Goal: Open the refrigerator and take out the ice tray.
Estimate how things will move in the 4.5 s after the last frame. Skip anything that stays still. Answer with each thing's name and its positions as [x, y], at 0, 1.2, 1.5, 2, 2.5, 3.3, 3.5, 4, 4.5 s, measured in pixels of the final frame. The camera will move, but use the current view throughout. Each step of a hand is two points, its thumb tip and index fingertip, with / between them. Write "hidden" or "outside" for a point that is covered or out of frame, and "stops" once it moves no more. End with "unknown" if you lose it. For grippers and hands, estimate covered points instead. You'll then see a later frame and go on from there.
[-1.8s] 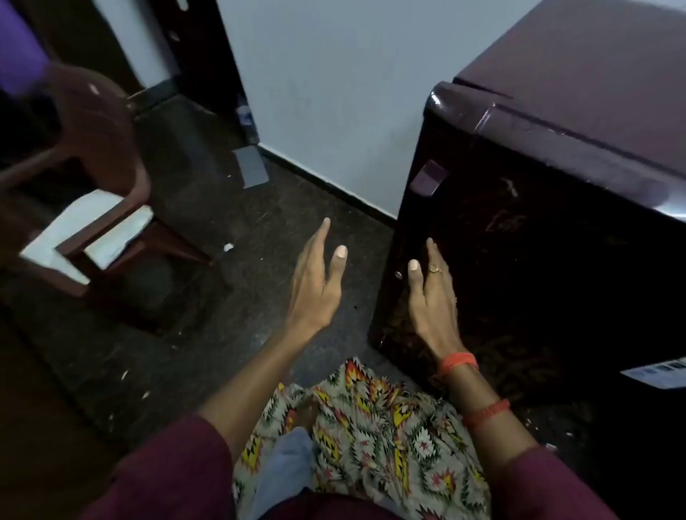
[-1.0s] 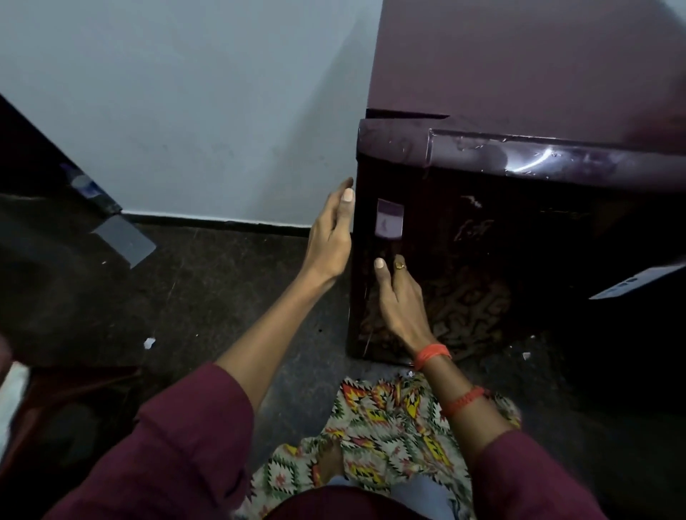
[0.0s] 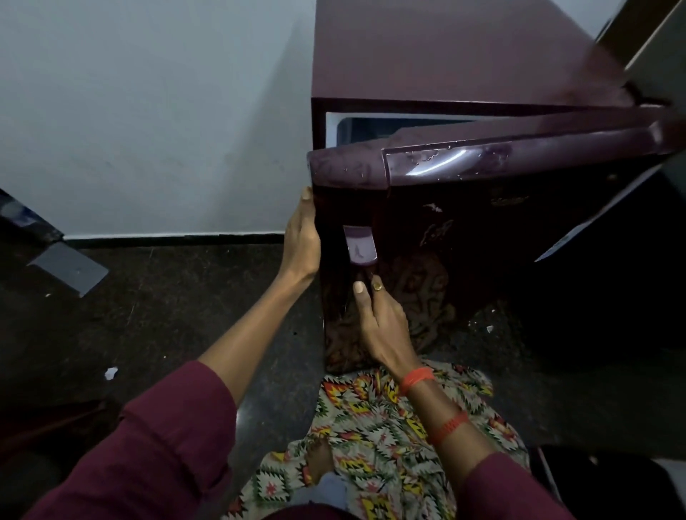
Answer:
maroon refrigerator door: [461, 225] [554, 355] [587, 371] [660, 398] [677, 385] outside outside outside [510, 291]
left hand: [305, 191]/[331, 184] [523, 441]/[504, 407] [571, 478]/[561, 445] outside outside outside outside outside [562, 367]/[575, 314]
right hand: [358, 287]/[372, 276] outside/[623, 482] outside outside outside outside outside outside [637, 405]/[638, 398]

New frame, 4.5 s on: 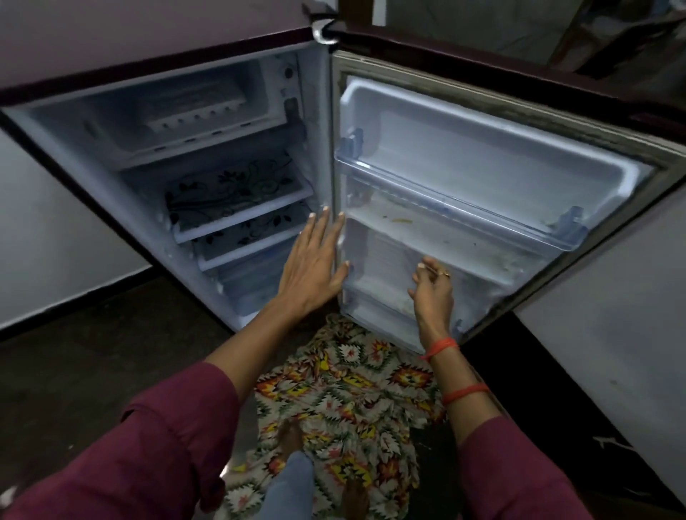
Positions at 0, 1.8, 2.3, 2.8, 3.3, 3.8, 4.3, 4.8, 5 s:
white plastic ice tray: [191, 105] hidden hidden [199, 112] [201, 116] [215, 141] [227, 179] [203, 237] [174, 272]

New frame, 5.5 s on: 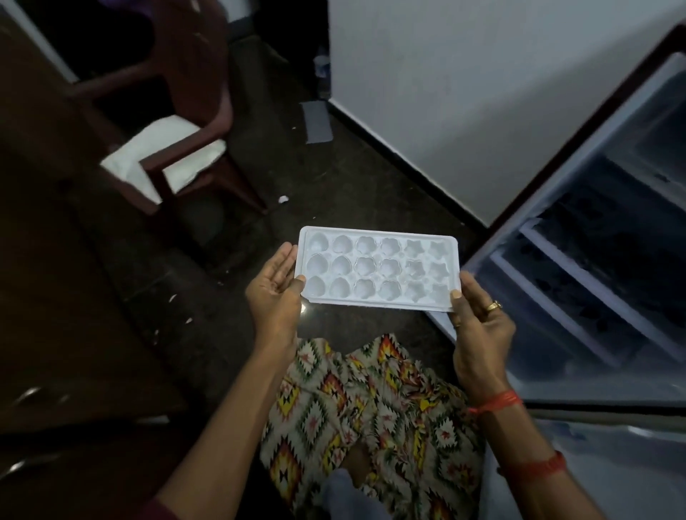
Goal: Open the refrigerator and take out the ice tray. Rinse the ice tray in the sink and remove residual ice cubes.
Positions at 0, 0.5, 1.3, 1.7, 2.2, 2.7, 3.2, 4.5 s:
white plastic ice tray: [377, 268] [203, 347] outside outside hidden hidden outside outside
left hand: [303, 280]/[287, 249] [117, 404]/[85, 377] outside unknown
right hand: [453, 293]/[461, 278] [291, 334]/[298, 310] outside outside outside outside outside unknown

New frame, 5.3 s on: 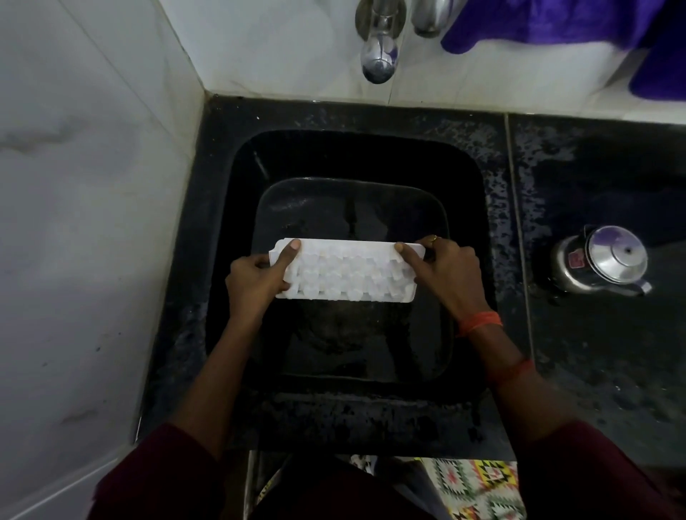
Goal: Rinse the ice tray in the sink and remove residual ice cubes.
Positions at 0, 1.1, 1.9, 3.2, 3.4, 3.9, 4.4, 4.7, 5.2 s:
white plastic ice tray: [346, 270] [335, 228] [337, 233] [358, 214] [369, 205] [408, 192] [432, 195] [410, 198] [399, 202]
left hand: [295, 241]/[285, 276] [264, 222]/[259, 225] [267, 215]/[275, 219] [290, 195]/[301, 199] [302, 186]/[311, 189] [342, 167]/[351, 172] [366, 159]/[375, 163] [346, 164]/[354, 166] [330, 177]/[338, 179]
right hand: [400, 241]/[415, 250] [409, 236]/[417, 215] [379, 50]/[386, 55] [390, 79]/[386, 98] [418, 120]/[416, 131] [484, 169]/[485, 147] [513, 184]/[518, 161] [470, 188]/[490, 168] [328, 198]/[335, 169]

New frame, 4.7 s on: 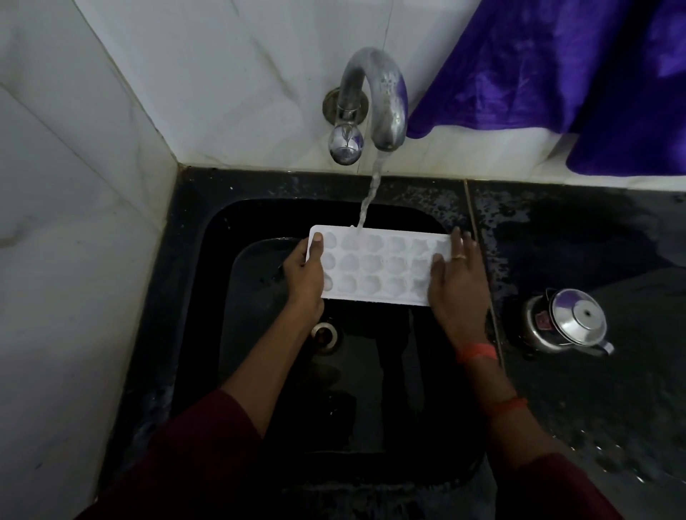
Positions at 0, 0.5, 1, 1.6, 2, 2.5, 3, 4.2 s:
white plastic ice tray: [384, 266] [374, 270] [364, 272] [342, 272] [329, 272] [320, 282] [313, 283] [326, 321]
left hand: [321, 235]/[329, 237] [305, 247]/[313, 247] [293, 244]/[300, 247] [270, 249]/[284, 255] [252, 252]/[265, 256] [243, 262]/[258, 264] [234, 265]/[250, 268] [242, 299]/[258, 300]
right hand: [440, 257]/[458, 236] [304, 271]/[310, 240] [369, 263]/[386, 230] [349, 264]/[358, 230] [369, 164]/[366, 173] [342, 133]/[345, 154] [367, 185]/[354, 193] [387, 309]/[387, 289]

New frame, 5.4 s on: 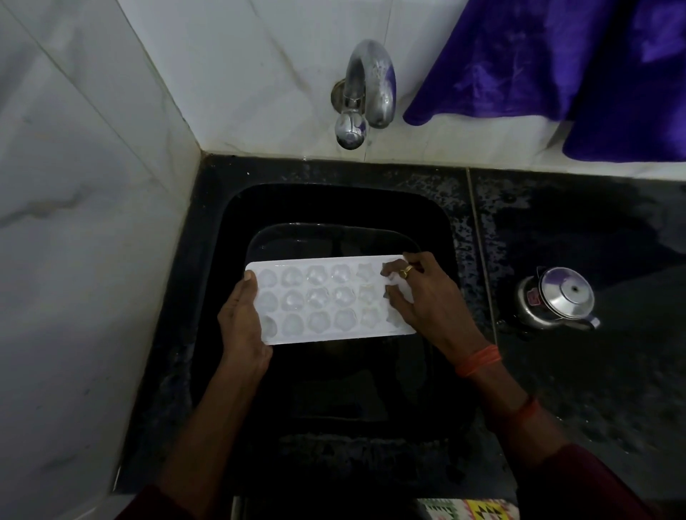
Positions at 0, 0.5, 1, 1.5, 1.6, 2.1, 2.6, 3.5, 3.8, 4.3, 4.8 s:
right hand: [389, 291]/[385, 271] [389, 292]/[388, 269] [388, 292]/[386, 271] [389, 298]/[394, 273] [388, 299]/[391, 277] [392, 301]/[399, 280] [394, 290]/[392, 267] [369, 318]/[393, 287] [368, 318]/[393, 292] [371, 319]/[392, 297] [378, 320]/[397, 294]

